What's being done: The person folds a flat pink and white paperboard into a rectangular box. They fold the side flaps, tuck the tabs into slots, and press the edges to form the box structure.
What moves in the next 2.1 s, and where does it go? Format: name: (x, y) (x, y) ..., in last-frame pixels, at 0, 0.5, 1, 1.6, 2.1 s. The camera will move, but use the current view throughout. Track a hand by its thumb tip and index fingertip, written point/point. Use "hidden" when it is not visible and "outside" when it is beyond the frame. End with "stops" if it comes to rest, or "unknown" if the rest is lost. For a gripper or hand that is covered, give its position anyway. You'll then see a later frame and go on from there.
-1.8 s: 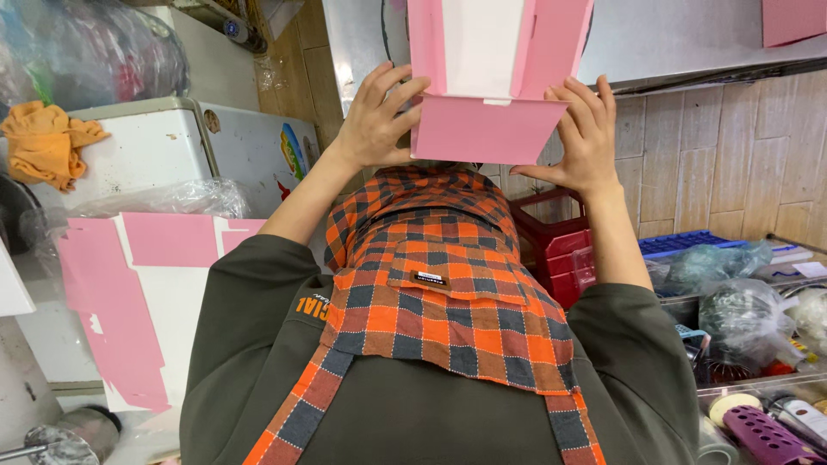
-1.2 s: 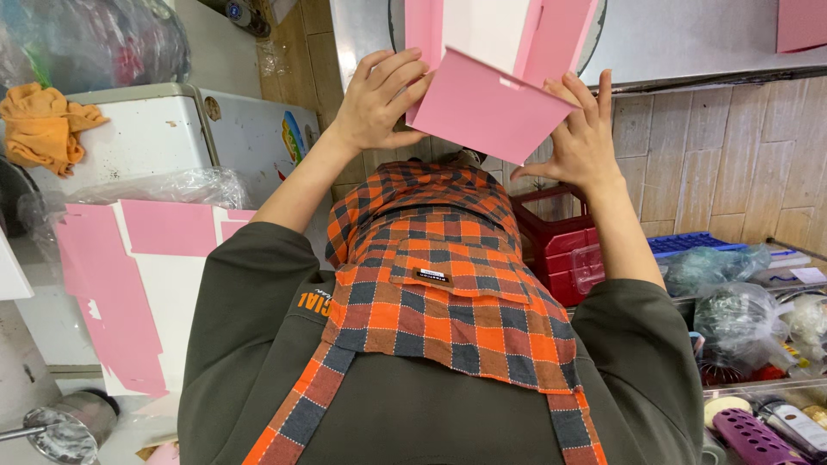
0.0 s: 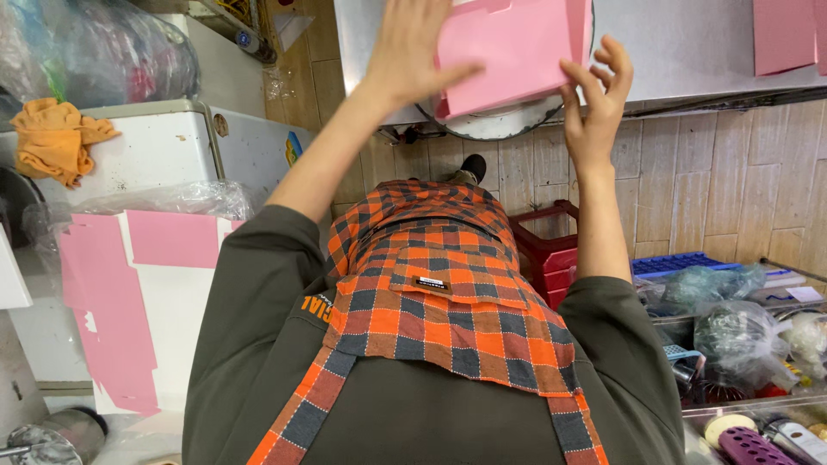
pink and white paperboard box: (507, 45) (439, 46) (408, 74) (417, 91) (413, 103)
left hand: (478, 64)/outside (520, 33)/(538, 65) (540, 86)/(553, 5) (532, 53)/outside (528, 47)/(517, 10)
right hand: (561, 81)/(564, 64) (580, 13)/outside outside outside (495, 10)/outside

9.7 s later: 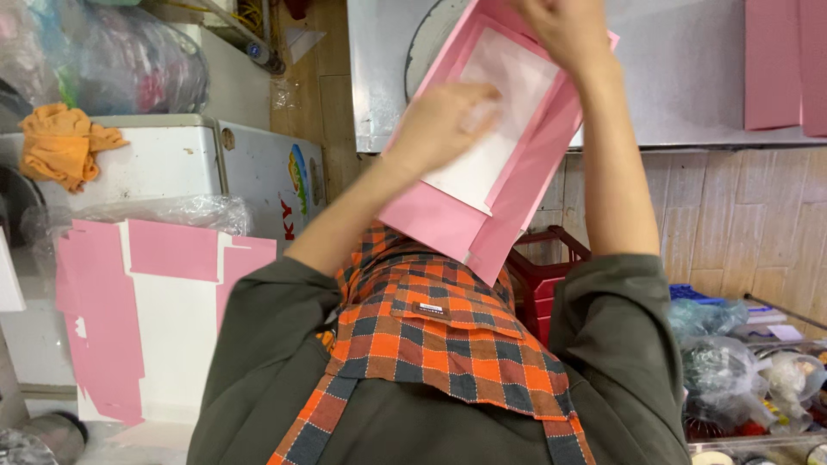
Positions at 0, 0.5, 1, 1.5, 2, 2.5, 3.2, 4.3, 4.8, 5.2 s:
pink and white paperboard box: (488, 129) (487, 120) (490, 101) (492, 118) (493, 127) (495, 126) (502, 137) (486, 126) (493, 120) (495, 118)
left hand: (496, 117)/(494, 100) (463, 39)/(469, 5) (459, 11)/outside (386, 198)/(413, 165) (399, 182)/(401, 158) (429, 185)/(407, 149) (460, 227)/(459, 221) (381, 164)/(397, 140) (445, 112)/(451, 105) (471, 134)/(470, 126)
right hand: outside/(539, 9) (561, 110)/(569, 87) (566, 49)/(580, 18) (550, 223)/(552, 187) (555, 217)/(571, 194) (550, 216)/(544, 183) (570, 209)/(556, 191) (519, 156)/(536, 159) (528, 147)/(540, 148) (506, 144)/(522, 146)

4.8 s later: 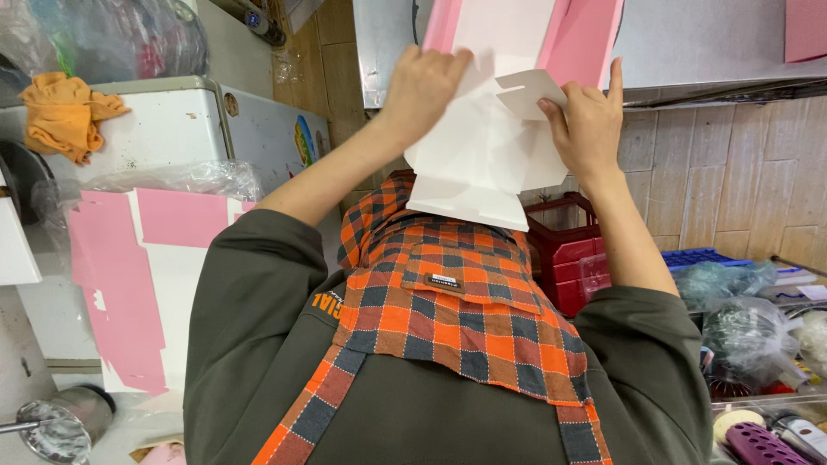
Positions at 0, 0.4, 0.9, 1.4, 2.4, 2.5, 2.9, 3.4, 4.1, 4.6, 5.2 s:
pink and white paperboard box: (507, 71) (509, 69) (508, 73) (512, 76) (511, 72) (517, 68) (533, 41) (527, 30) (521, 28) (501, 14) (480, 26)
left hand: (455, 65)/(461, 56) (484, 87)/(483, 78) (424, 149)/(422, 137) (451, 168)/(450, 135) (428, 145)/(443, 101) (431, 140)/(444, 90) (476, 115)/(465, 48) (484, 109)/(510, 64) (542, 142)/(538, 51) unknown
right hand: (545, 98)/(557, 99) (520, 98)/(538, 99) (518, 106)/(534, 101) (513, 115)/(526, 99) (538, 178)/(560, 115) (543, 157)/(578, 111) (578, 107)/(609, 95) (585, 94)/(605, 71) (577, 84)/(647, 49) outside (557, 16)/outside

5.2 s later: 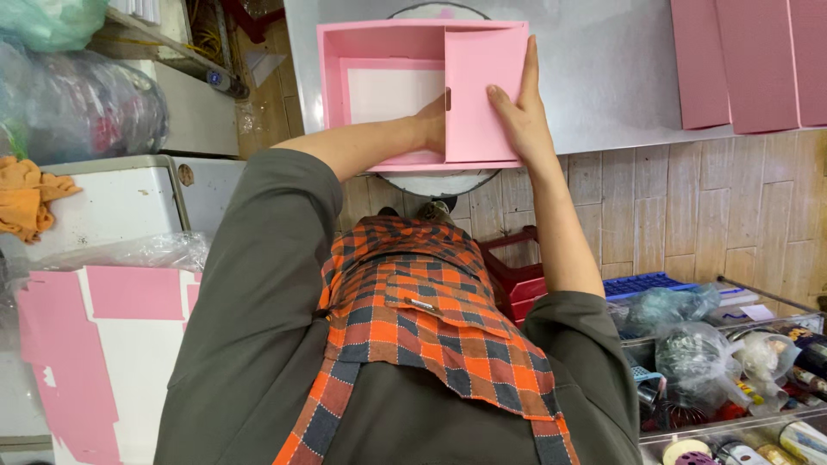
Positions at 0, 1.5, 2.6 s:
pink and white paperboard box: (424, 94) (408, 117) (380, 122)
left hand: (490, 139)/(497, 114) (480, 170)/(481, 91) (425, 186)/(439, 137)
right hand: (490, 88)/(533, 37) (490, 122)/(528, 63) (463, 135)/(490, 87)

